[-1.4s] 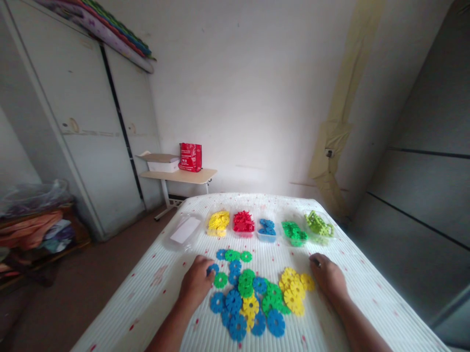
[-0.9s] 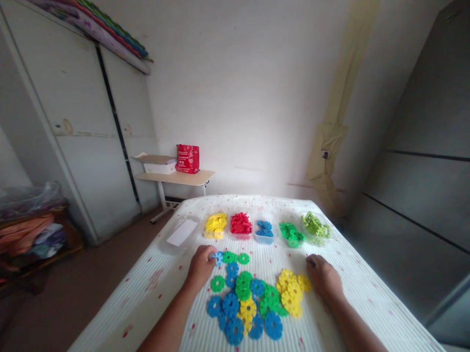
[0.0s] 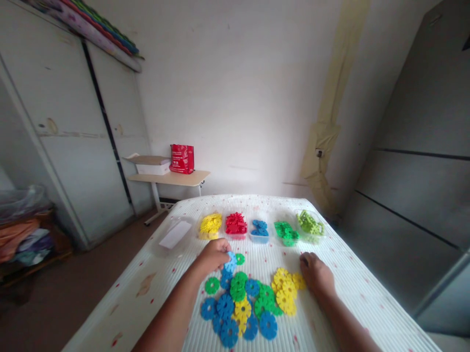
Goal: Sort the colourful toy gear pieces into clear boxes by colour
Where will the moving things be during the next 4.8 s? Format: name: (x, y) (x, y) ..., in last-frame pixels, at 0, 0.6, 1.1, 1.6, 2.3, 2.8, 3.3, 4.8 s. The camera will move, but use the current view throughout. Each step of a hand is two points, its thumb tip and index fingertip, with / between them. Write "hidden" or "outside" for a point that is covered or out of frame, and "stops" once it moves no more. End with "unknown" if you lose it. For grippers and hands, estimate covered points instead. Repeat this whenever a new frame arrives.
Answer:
green toy gear: (239, 259) (239, 259) (239, 259) (234, 255) (229, 263) (242, 253) (269, 255) hidden
left hand: (228, 258)/(230, 252) (220, 249)/(222, 248) (200, 260)/(202, 258) (200, 260)/(202, 258) (201, 260)/(203, 258) (201, 260)/(203, 258) (201, 260)/(204, 258) (213, 267)/(216, 258)
right hand: (304, 262)/(301, 264) (302, 261)/(298, 263) (241, 259)/(236, 253) (240, 255)/(234, 252) (234, 264)/(233, 263) (244, 250)/(248, 248) (273, 252)/(272, 248) (310, 260)/(305, 259)

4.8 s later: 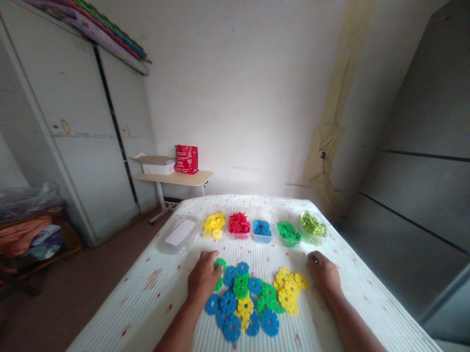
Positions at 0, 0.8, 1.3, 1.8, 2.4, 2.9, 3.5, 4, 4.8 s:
blue toy gear: (242, 269) (246, 266) (250, 262) hidden hidden hidden hidden hidden hidden
yellow toy gear: (300, 281) (300, 281) (300, 281) (300, 281) (300, 281) (301, 282) (275, 263) hidden hidden
left hand: (217, 265)/(219, 257) (235, 268)/(243, 263) (238, 269)/(243, 264) unknown
right hand: (312, 261)/(308, 260) (312, 262)/(307, 261) (311, 262)/(307, 261) (311, 262)/(307, 261) (303, 275)/(298, 270) (304, 287)/(295, 277) (279, 267)/(283, 265) (232, 222)/(231, 219) (248, 282)/(244, 273)

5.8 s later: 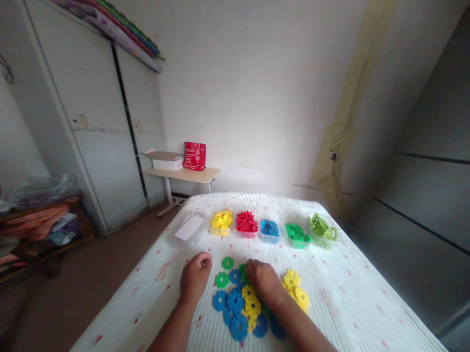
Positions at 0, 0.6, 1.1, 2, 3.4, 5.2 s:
green toy gear: (245, 271) (285, 250) hidden hidden hidden hidden
left hand: (207, 261)/(211, 260) (208, 261)/(211, 260) (207, 262)/(211, 260) (291, 286)/(296, 272) (299, 300)/(301, 291) (204, 261)/(205, 261)
right hand: (249, 267)/(248, 274) (287, 253)/(284, 255) (312, 248)/(308, 250) (321, 266)/(317, 268) (321, 266)/(318, 268) (277, 296)/(272, 284)

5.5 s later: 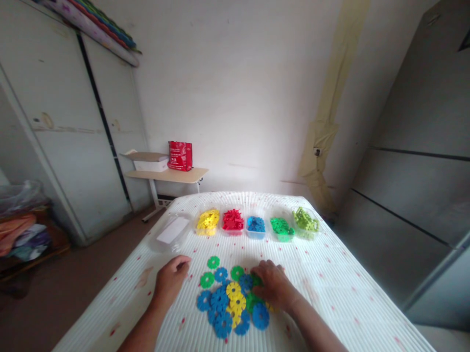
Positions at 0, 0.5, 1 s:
green toy gear: (256, 281) (257, 272) (282, 224)
right hand: (257, 290)/(253, 279) (260, 278)/(259, 275) (282, 227)/(284, 222)

